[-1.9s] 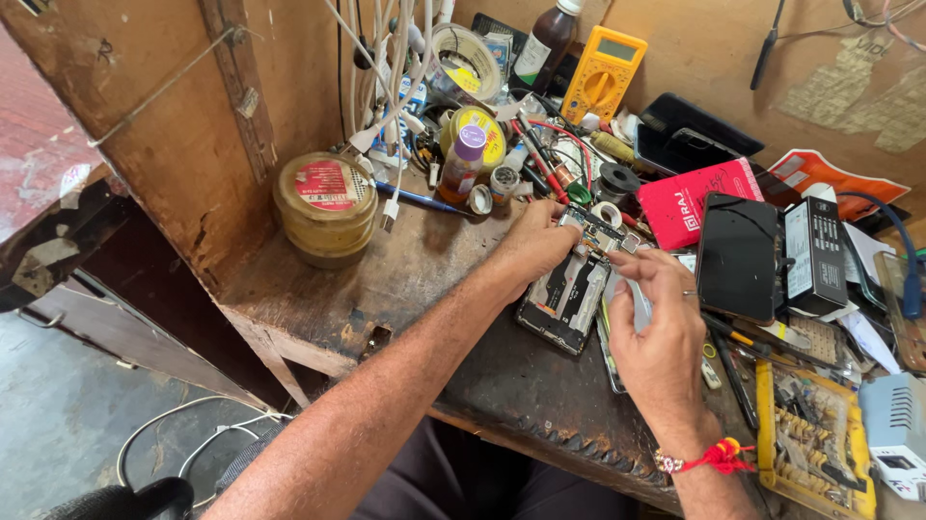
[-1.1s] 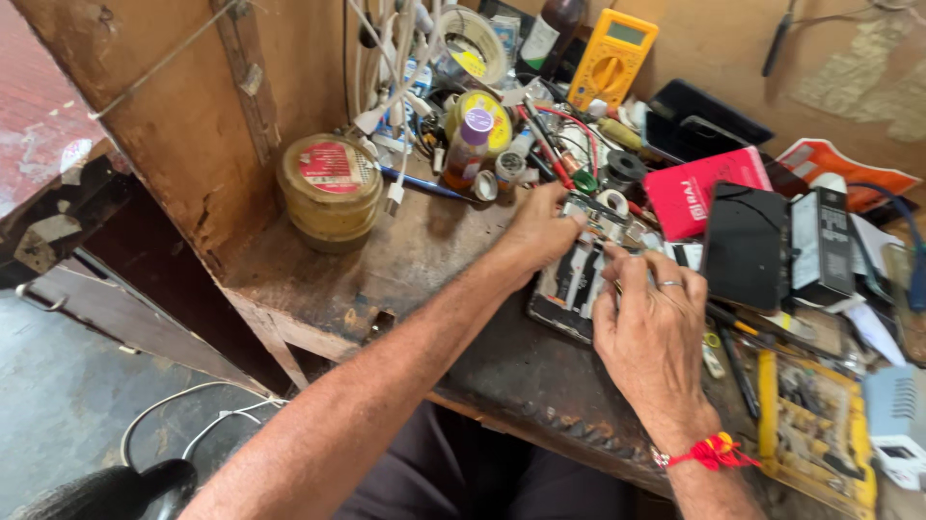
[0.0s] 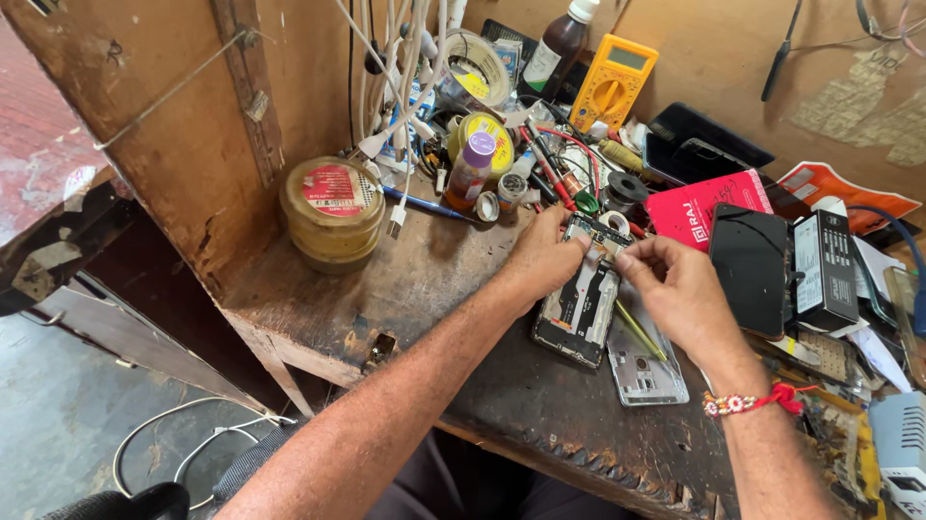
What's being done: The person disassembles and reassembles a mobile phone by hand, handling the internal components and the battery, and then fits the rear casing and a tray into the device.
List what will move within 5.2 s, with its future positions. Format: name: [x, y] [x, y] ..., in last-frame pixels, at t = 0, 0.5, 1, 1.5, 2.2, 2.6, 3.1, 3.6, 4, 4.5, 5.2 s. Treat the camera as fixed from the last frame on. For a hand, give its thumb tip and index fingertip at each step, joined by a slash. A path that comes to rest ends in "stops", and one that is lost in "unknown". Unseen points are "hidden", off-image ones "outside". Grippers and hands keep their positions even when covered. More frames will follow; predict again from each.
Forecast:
left hand: [586, 239]/[581, 223] [589, 241]/[574, 217] [588, 239]/[580, 223] [590, 237]/[593, 236] [589, 233]/[596, 228] [580, 221]/[592, 231] [570, 202]/[593, 227] [571, 202]/[591, 229] [569, 203]/[592, 229] [575, 207]/[593, 227] [575, 217]/[580, 216]
right hand: [619, 259]/[621, 262] [622, 263]/[625, 267] [619, 263]/[625, 269] [620, 264]/[629, 268] [616, 266]/[635, 265] [619, 264]/[634, 263] [613, 258]/[627, 256] [637, 240]/[642, 243] [638, 247]/[627, 226] [640, 241]/[637, 234] [645, 243]/[643, 238]

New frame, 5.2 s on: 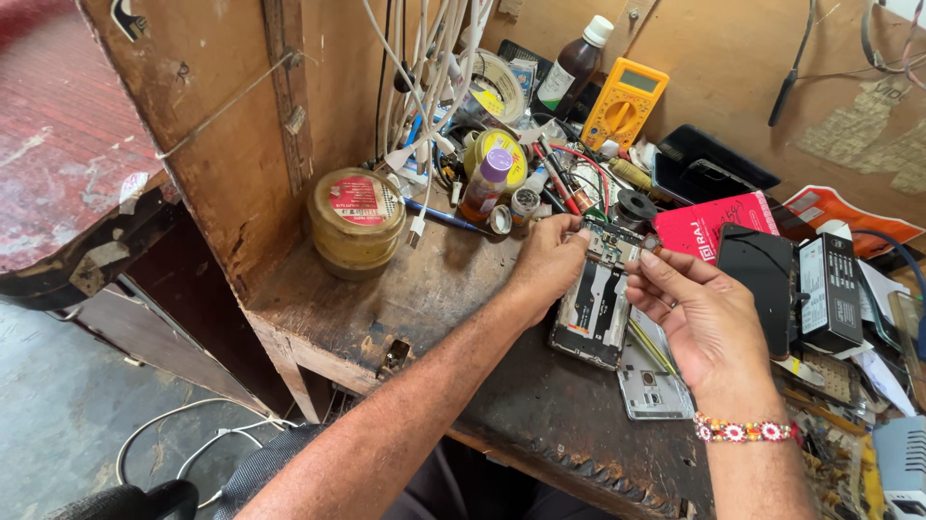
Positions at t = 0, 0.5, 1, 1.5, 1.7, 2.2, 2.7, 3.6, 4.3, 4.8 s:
smartphone body with black screen and exposed internals: [598, 296] [605, 289] [619, 290] stops
left hand: [588, 233]/[593, 233] [587, 231]/[586, 223] [592, 247]/[594, 213] [587, 255]/[590, 228] [589, 253]/[592, 225] [590, 258]/[592, 228] [590, 262]/[592, 231] [592, 270]/[593, 231] stops
right hand: [657, 262]/[655, 257] [664, 253]/[660, 249] [624, 261]/[624, 261] [609, 267]/[612, 275] [608, 269]/[612, 280] [603, 272]/[609, 285] [603, 273]/[611, 285] [653, 268]/[654, 266] [614, 308]/[626, 291] [609, 311]/[626, 292]

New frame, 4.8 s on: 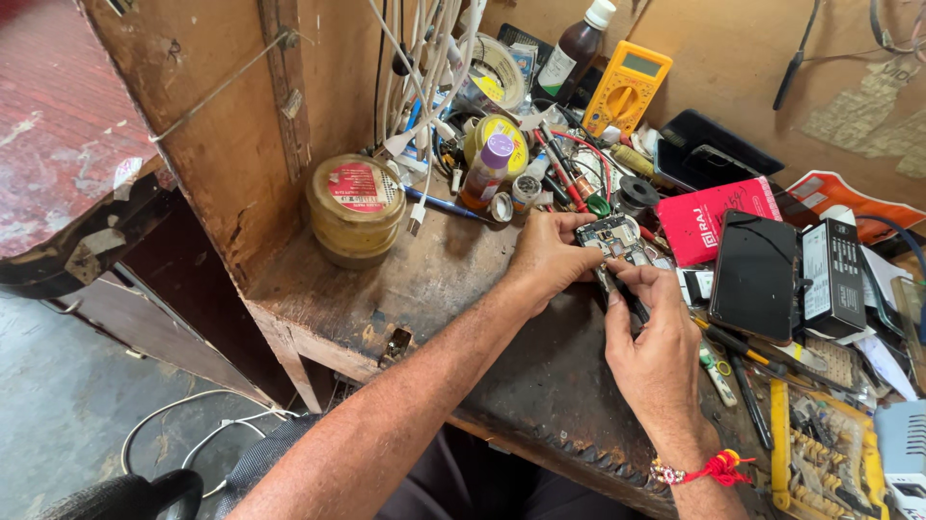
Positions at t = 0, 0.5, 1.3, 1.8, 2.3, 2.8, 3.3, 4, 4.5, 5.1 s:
smartphone body with black screen and exposed internals: [625, 274] [624, 274] [633, 278] [637, 259] [632, 278] [614, 290] [609, 289] [601, 282] stops
silver phone rear casing: [654, 360] [654, 360] [654, 360] [654, 360] [654, 360] [654, 360] [654, 360] [671, 332] [687, 338] [753, 297]
yellow-green tweezers: hidden hidden hidden [696, 345] [711, 317] [690, 297] [731, 307] [785, 339] stops
left hand: [602, 254]/[598, 220] [599, 236]/[601, 224] [591, 228]/[603, 212] [591, 205]/[603, 188] [597, 211]/[609, 201] [593, 219]/[604, 211] [603, 235]/[604, 219] [590, 226]/[586, 210] stops
right hand: [616, 295]/[633, 275] [613, 297]/[624, 278] [692, 293]/[710, 278] [631, 355]/[709, 338] [691, 330]/[718, 327] [675, 315]/[691, 324] [718, 328]/[749, 334] [642, 369]/[715, 358] [675, 367]/[708, 360] [777, 301]/[794, 285]

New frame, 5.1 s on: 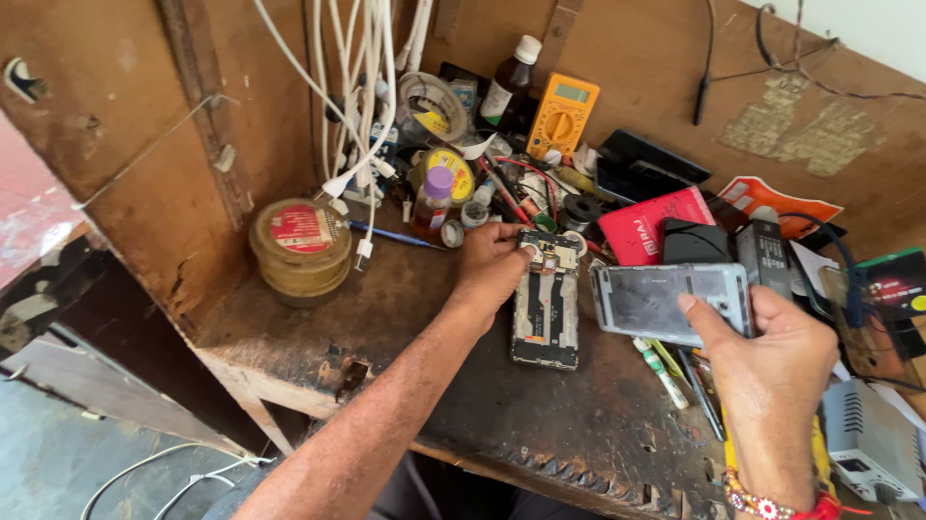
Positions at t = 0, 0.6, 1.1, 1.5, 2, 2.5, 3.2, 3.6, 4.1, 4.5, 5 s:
smartphone body with black screen and exposed internals: [547, 300] [546, 290] [569, 302] [573, 305] [557, 290] [568, 296] [577, 283] [573, 283] [593, 275] [610, 293] [601, 304]
silver phone rear casing: [671, 302] [654, 287] [676, 320] [650, 316] [566, 276] [571, 290] [578, 281] [574, 281] [597, 278] [624, 281] [613, 289]
left hand: [529, 249]/[527, 234] [541, 246]/[539, 236] [562, 266]/[557, 247] [562, 258]/[566, 256] [520, 221]/[555, 238] [542, 238]/[555, 247] [558, 255]/[559, 232] [560, 260]/[561, 246] [560, 240]/[561, 229] [578, 251]/[584, 226] [569, 268]/[573, 243]
right hand: [689, 304]/[702, 288] [622, 293]/[632, 286] [665, 321]/[653, 287] [647, 307]/[646, 273] [535, 290]/[593, 242] [539, 321]/[580, 280] [601, 324]/[586, 319] [589, 326]/[584, 313] [603, 312]/[616, 287] [641, 326]/[650, 310] [623, 316]/[634, 304]

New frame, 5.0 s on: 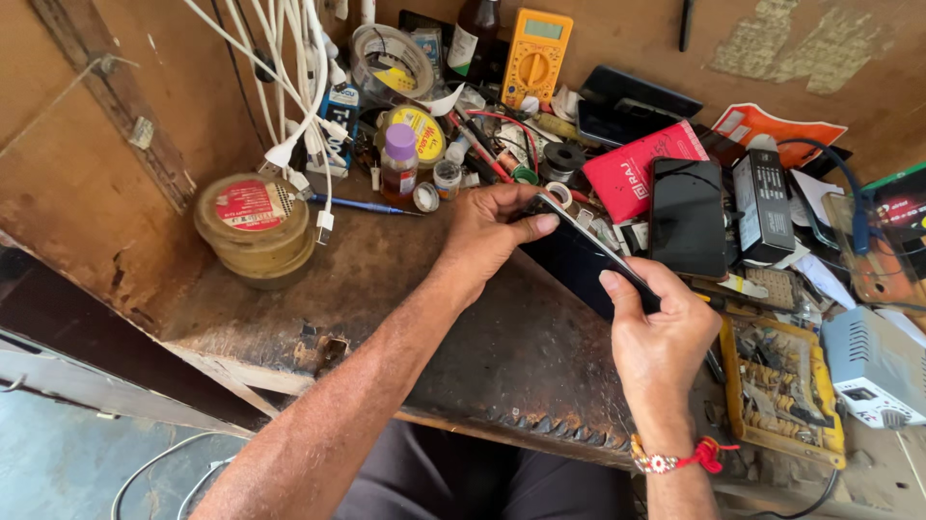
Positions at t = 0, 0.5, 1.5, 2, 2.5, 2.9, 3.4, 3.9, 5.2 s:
smartphone body with black screen and exposed internals: [586, 260] [591, 251] [637, 260] [632, 264] [651, 265] [632, 256] [599, 259] [638, 251] [619, 258]
silver phone rear casing: [596, 243] hidden hidden hidden hidden hidden hidden [652, 229] [625, 239]
left hand: [550, 225]/[553, 198] [570, 233]/[562, 195] [515, 104]/[535, 138] [507, 238]/[484, 234] [567, 246]/[570, 230] [606, 232]/[595, 225] [602, 244]/[602, 225] [626, 266]/[613, 237] [596, 261]/[601, 236]
right hand: [609, 271]/[620, 257] [617, 264]/[614, 258] [660, 277]/[644, 279] [656, 278]/[640, 285] [678, 281]/[656, 282] [657, 275]/[644, 276] [614, 281]/[608, 282] [653, 243]/[664, 226] [657, 257]/[673, 244]

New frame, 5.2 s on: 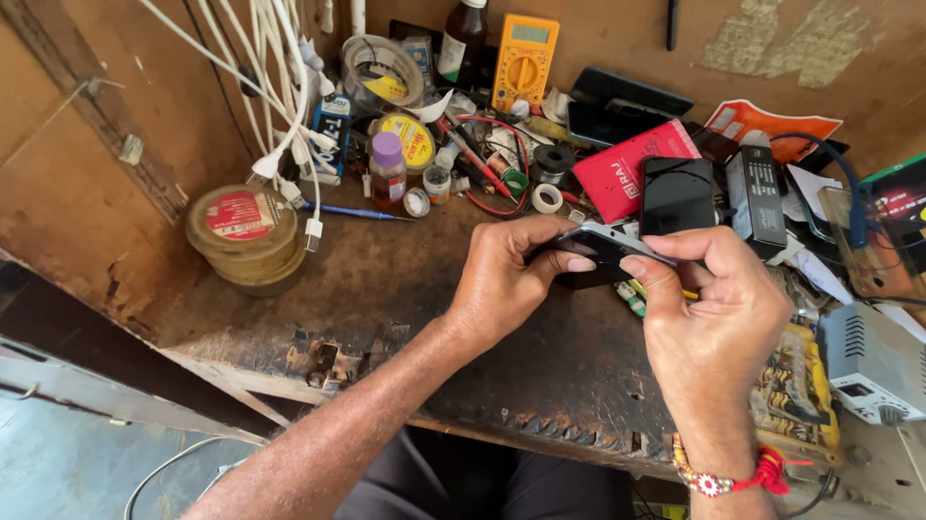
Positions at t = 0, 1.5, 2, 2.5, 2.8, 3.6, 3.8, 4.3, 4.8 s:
smartphone body with black screen and exposed internals: [605, 256] [570, 258] [551, 278] [571, 292] [572, 294] [576, 291] [586, 292] [594, 269] [528, 188]
silver phone rear casing: [611, 237] [589, 242] [551, 272] [578, 282] [579, 282] [580, 285] [597, 285] [603, 253] hidden
left hand: [584, 260]/[587, 235] [535, 211]/[545, 190] [520, 259]/[533, 251] [531, 260]/[535, 249] [533, 277]/[553, 258] [525, 279]/[552, 267] [529, 272]/[550, 261] [557, 261]/[576, 237] [513, 177]/[522, 178]
right hand: [642, 254]/[656, 241] [575, 257]/[593, 252] [541, 277]/[560, 274] [581, 291]/[592, 275] [587, 296]/[597, 282] [589, 300]/[595, 281] [598, 307]/[620, 273] [611, 276]/[620, 254] [615, 224]/[618, 219]

